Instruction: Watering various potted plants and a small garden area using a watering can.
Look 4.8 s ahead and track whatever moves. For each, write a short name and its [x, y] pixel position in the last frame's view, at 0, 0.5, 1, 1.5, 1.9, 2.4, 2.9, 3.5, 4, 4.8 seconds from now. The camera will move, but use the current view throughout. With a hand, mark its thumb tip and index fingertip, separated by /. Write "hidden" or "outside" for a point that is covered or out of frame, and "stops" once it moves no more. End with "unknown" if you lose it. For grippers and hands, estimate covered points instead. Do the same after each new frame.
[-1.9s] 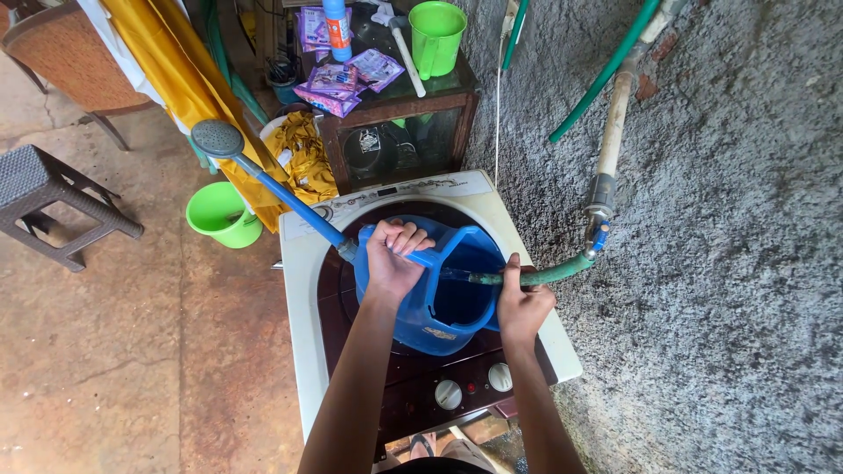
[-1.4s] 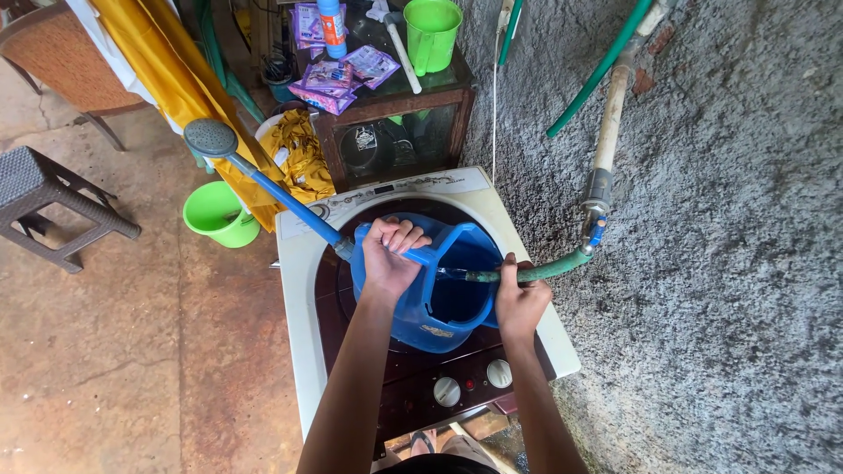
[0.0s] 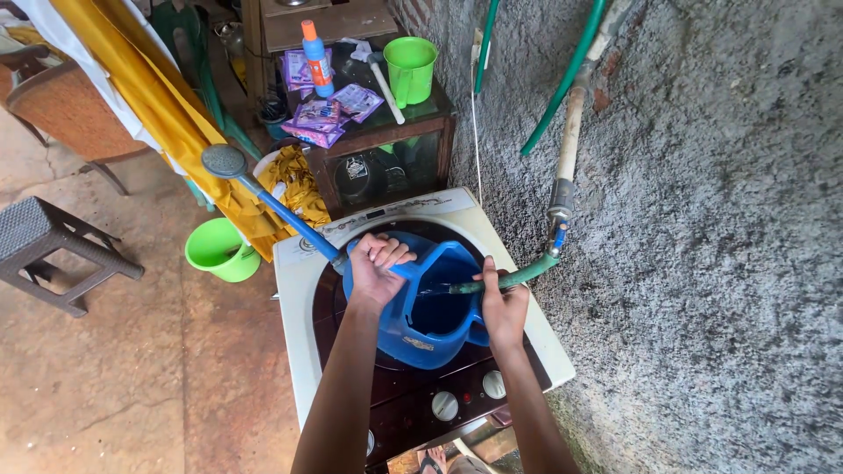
right hand: [487, 263]/[473, 280] [490, 260]/[477, 277] [467, 275]/[484, 280] [461, 273]/[475, 268] [475, 279]/[477, 273] stops

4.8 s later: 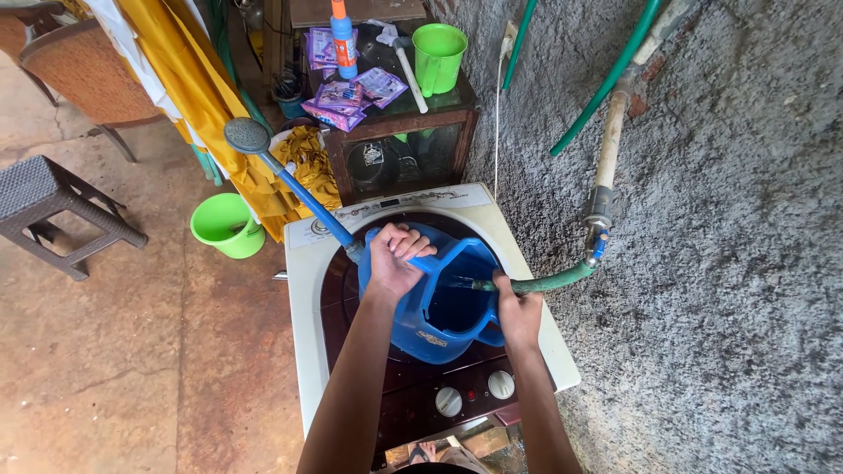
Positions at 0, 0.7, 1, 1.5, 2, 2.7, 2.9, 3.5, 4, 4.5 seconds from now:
short green hose: [535, 284] [536, 285] [535, 285] [535, 285] [532, 283] [524, 282] [510, 283] stops
blue tap valve handle: [599, 248] [599, 248] [599, 248] [599, 248] [599, 248] [599, 248] [599, 248] [580, 238] [571, 242] [567, 238]
right hand: [498, 276]/[494, 277] [498, 275]/[494, 271] [499, 275]/[495, 272] [498, 275]/[494, 273] [493, 276]/[491, 283] [514, 269]/[521, 303] [561, 261]/[585, 267] [565, 250]/[573, 212] [548, 248]/[559, 230] [543, 227]/[569, 234]

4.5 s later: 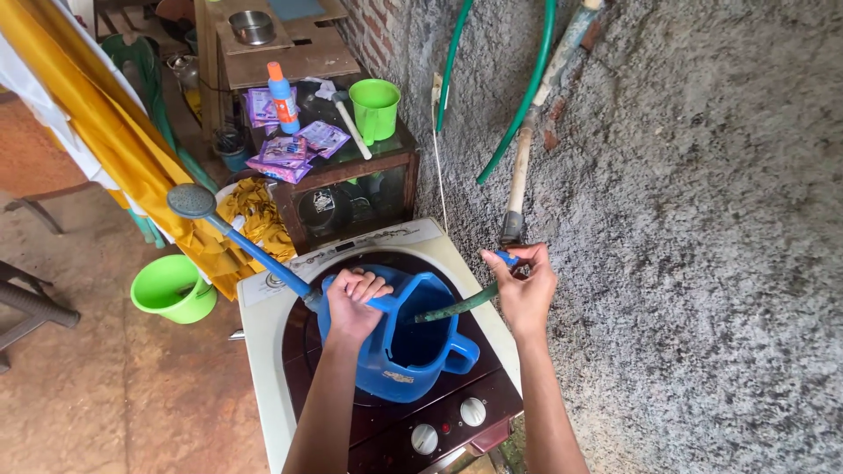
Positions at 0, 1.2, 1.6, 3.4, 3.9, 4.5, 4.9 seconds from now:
blue watering can: [386, 333] [387, 331] [391, 329] outside outside hidden hidden
left hand: [360, 277]/[346, 295] [358, 276]/[346, 295] [361, 276]/[348, 295] outside unknown
right hand: [486, 252]/[509, 255] [487, 265]/[507, 254] [508, 307]/[491, 322] unknown

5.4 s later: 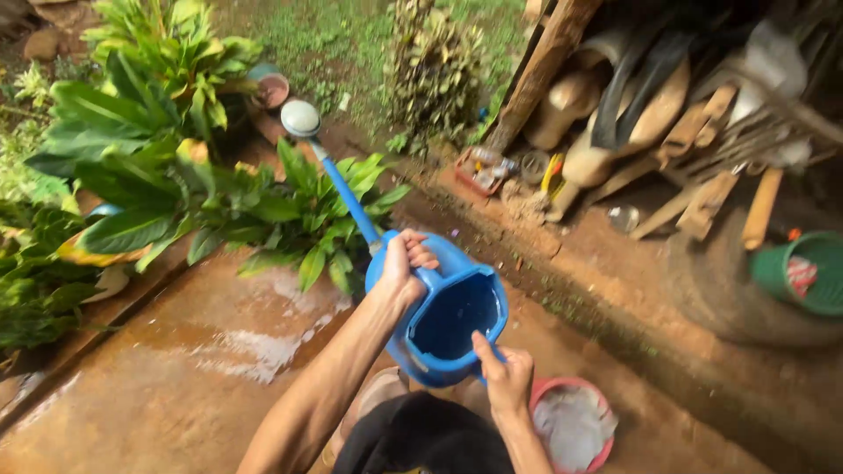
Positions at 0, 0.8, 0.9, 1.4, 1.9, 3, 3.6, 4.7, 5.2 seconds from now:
blue watering can: [436, 308] [506, 161] [500, 143] [479, 81] [468, 74] [450, 67] [479, 98] [475, 102] [470, 95]
left hand: [422, 235]/[403, 250] [491, 117]/[485, 123] [489, 99]/[483, 105] [477, 60]/[474, 60] [472, 59]/[467, 59] [450, 53]/[446, 51] [483, 88]/[480, 86] [474, 93]/[473, 93] [466, 85]/[463, 83]
right hand: [477, 338]/[488, 373] [539, 152]/[544, 180] [528, 129]/[532, 154] [487, 30]/[491, 48] [474, 13]/[478, 29] [450, 3]/[454, 29] [476, 31]/[478, 55] [471, 36]/[474, 62] [468, 26]/[472, 49]

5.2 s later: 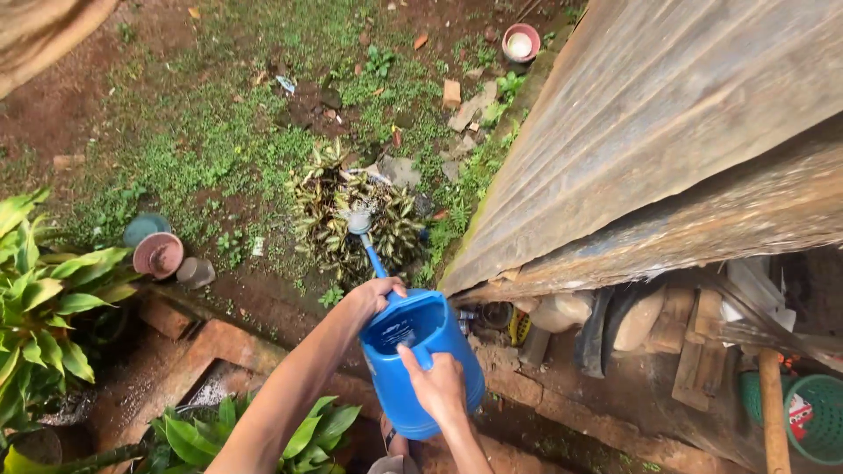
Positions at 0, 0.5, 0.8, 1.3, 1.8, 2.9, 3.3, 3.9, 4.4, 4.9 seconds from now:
blue watering can: [418, 358] [412, 346] [440, 363] outside outside outside outside outside outside outside
left hand: [406, 281]/[402, 283] [392, 281]/[390, 286] [428, 318]/[428, 324] [528, 420]/[525, 427] outside outside outside outside outside outside
right hand: [402, 346]/[413, 369] [415, 362]/[427, 387] [471, 399]/[477, 420] outside outside outside outside outside outside outside

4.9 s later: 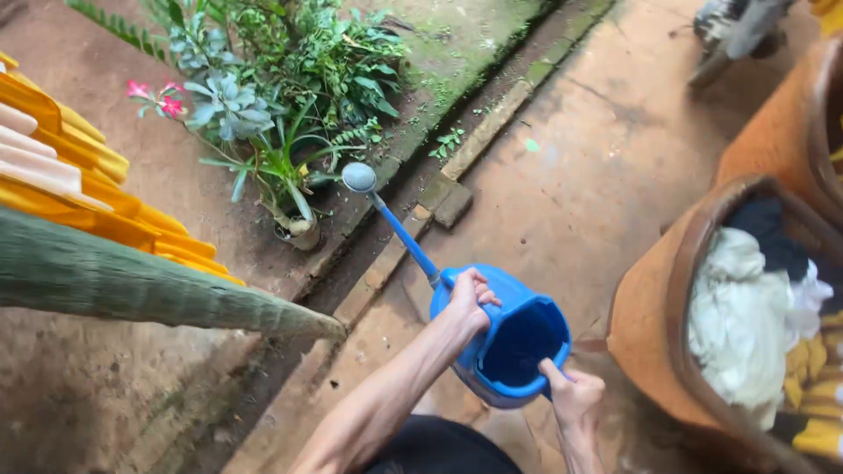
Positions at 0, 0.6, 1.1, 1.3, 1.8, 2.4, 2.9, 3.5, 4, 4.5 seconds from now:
blue watering can: [501, 334] [501, 167] [452, 116] [442, 100] [426, 77] [411, 87] [394, 95] [395, 94] [398, 97] [411, 82]
left hand: [483, 270]/[471, 279] [465, 151]/[457, 165] [407, 124]/[408, 132] [392, 118]/[394, 122] [382, 110]/[386, 109] [371, 125]/[373, 126] [355, 132]/[357, 132] [359, 131]/[361, 130] [361, 132]/[365, 130] [374, 109]/[375, 109]
right hand: [542, 357]/[542, 372] [541, 171]/[574, 171] [474, 89]/[502, 89] [453, 66]/[477, 63] [423, 43]/[445, 38] [400, 53]/[423, 48] [382, 60]/[405, 56] [383, 60]/[407, 54] [383, 59]/[405, 55] [392, 41]/[414, 41]

